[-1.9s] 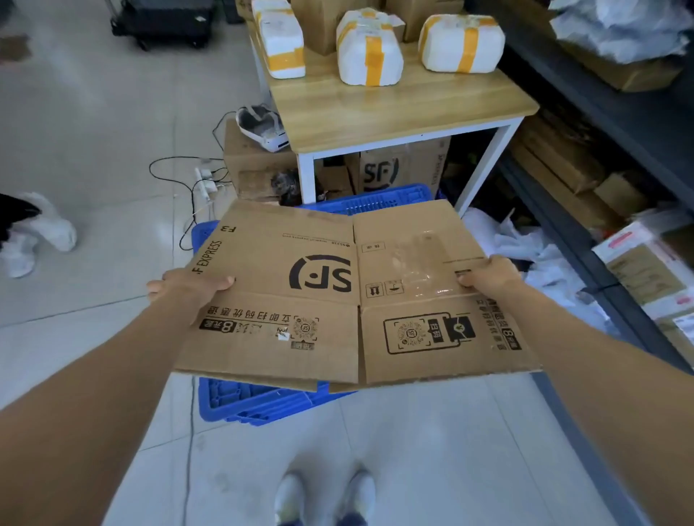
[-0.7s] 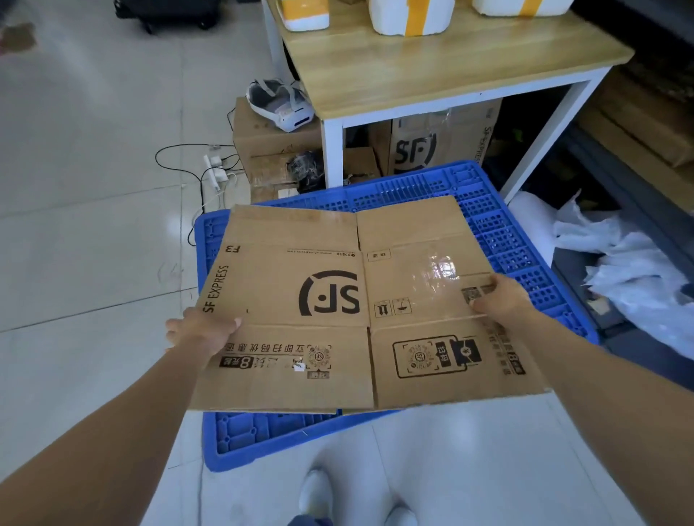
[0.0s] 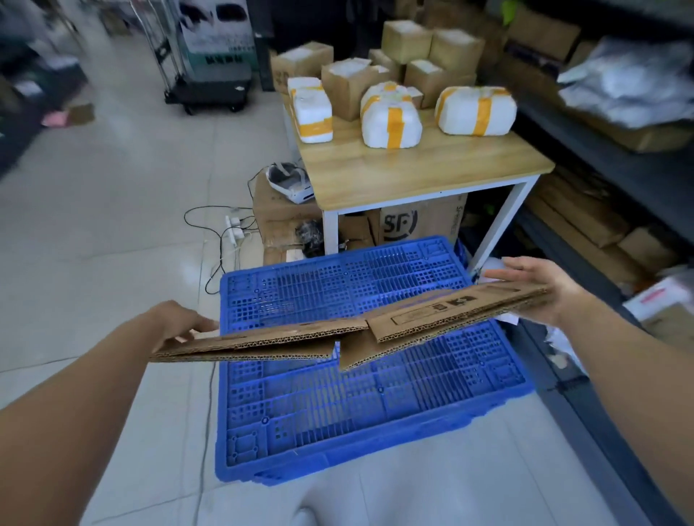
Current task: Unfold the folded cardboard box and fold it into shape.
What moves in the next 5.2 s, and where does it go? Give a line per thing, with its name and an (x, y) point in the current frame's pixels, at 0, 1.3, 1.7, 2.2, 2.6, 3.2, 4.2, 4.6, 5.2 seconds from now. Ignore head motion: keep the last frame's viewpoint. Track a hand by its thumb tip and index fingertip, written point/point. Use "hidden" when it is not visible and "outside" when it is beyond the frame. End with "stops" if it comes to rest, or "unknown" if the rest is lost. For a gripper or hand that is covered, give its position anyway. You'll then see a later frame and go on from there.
brown SF Express cardboard box: (356, 328) (354, 236) (362, 230) (372, 246) (367, 251) (368, 252) (370, 264) stops
left hand: (216, 332)/(197, 340) (254, 174)/(243, 210) (292, 213)/(249, 213) (283, 225)/(268, 224) (275, 245)/(268, 216) (274, 254)/(280, 210) (280, 235)/(268, 204) (270, 227)/(272, 205) (289, 246)/(274, 202)
right hand: (503, 263)/(484, 278) (469, 180)/(474, 214) (444, 191)/(457, 194) (436, 210)/(445, 203) (440, 215)/(436, 230) (456, 217)/(453, 226) (441, 205)/(451, 191) (448, 192)/(441, 198) (449, 199)/(442, 189)

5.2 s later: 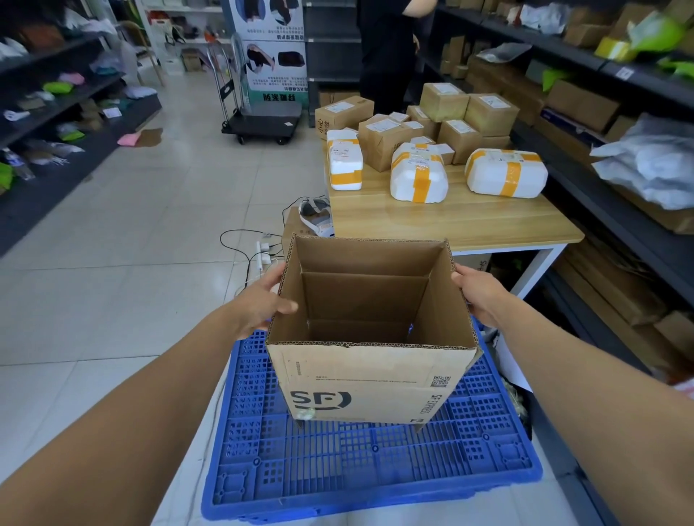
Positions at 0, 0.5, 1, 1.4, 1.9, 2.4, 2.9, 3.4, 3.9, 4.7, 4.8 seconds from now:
brown SF Express cardboard box: (371, 331) (370, 334) (366, 338) (369, 336) (367, 329) (371, 326) (369, 328) (366, 341) stops
left hand: (295, 307)/(289, 263) (307, 315)/(293, 270) (303, 337)/(290, 276) (283, 318)/(292, 283) (282, 315)/(285, 279) (328, 328)/(323, 303) (346, 348)/(326, 315) (355, 319)/(339, 323) (338, 321)/(326, 327) (320, 334)/(324, 294) (321, 335)/(325, 304)
right hand: (455, 276)/(452, 264) (457, 275)/(456, 261) (453, 278)/(455, 261) (456, 284)/(456, 253) (422, 267)/(406, 234) (414, 277)/(429, 243) (389, 306)/(413, 278) (399, 306)/(403, 310) (412, 265)/(435, 256) (401, 304)/(417, 316) (401, 310)/(416, 318)

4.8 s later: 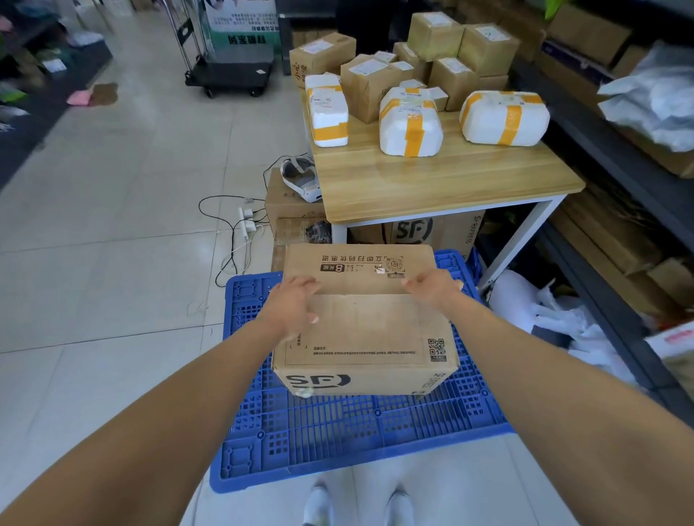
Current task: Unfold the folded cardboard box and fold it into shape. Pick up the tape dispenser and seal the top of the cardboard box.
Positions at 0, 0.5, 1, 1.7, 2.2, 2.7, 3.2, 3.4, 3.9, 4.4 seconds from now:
brown SF Express cardboard box: (363, 319) (363, 319) (364, 323) (361, 321) (362, 325) (366, 343) stops
left hand: (318, 313)/(319, 279) (318, 312)/(324, 290) (313, 303)/(322, 287) (301, 314)/(317, 291) (303, 312)/(314, 297) (480, 217)/(495, 172) unknown
right hand: (401, 280)/(417, 287) (402, 302)/(418, 279) (418, 291)/(419, 271) (390, 321)/(399, 286) (400, 308)/(405, 280) (527, 231)/(555, 194) unknown

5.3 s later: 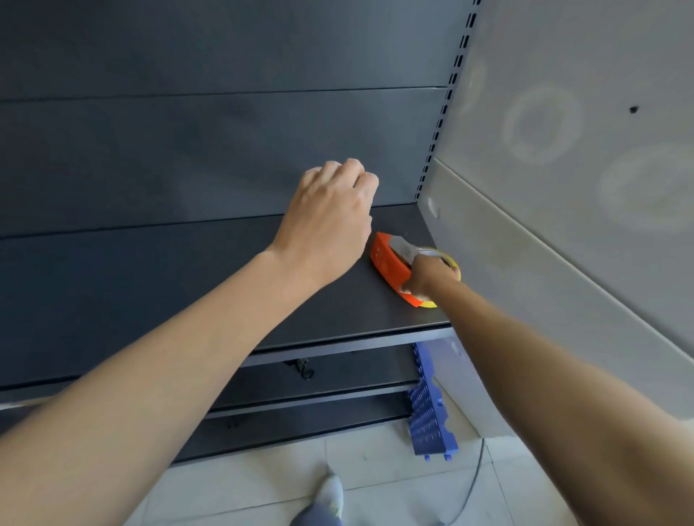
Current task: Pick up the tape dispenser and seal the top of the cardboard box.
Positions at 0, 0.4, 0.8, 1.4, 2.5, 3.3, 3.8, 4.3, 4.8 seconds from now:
orange tape dispenser with yellowish tape roll: (412, 270) (378, 267) (237, 372) hidden hidden hidden hidden hidden hidden
left hand: (357, 221)/(355, 201) (332, 239)/(333, 203) (26, 453)/(19, 370) unknown
right hand: (397, 289)/(413, 260) (399, 296)/(384, 271) (303, 411)/(251, 384) unknown

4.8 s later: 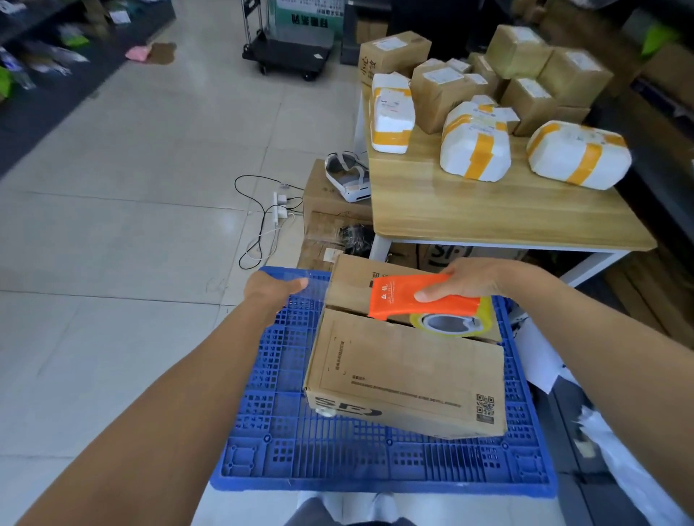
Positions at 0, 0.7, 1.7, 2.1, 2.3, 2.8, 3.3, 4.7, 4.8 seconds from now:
brown SF Express cardboard box: (407, 349) (407, 349) (403, 347) (404, 348) (404, 348) (401, 348) (407, 351) (426, 356) (427, 355)
orange tape dispenser with yellowish tape roll: (432, 305) (414, 314) (410, 317) (407, 316) (410, 316) (411, 317) (475, 324) (621, 360) (615, 361)
left hand: (308, 277)/(289, 291) (302, 297)/(281, 313) (322, 310)/(306, 331) (318, 316)/(303, 323) (331, 294)/(324, 314) (342, 298)/(329, 315) (335, 297)/(330, 313) (446, 324)/(367, 305) (446, 323)/(369, 305)
right hand: (411, 294)/(427, 303) (390, 309)/(410, 312) (385, 313)/(405, 310) (380, 312)/(406, 311) (380, 310)/(405, 307) (382, 311)/(410, 304) (454, 321)/(467, 323) (605, 360)/(612, 366) (599, 362)/(608, 367)

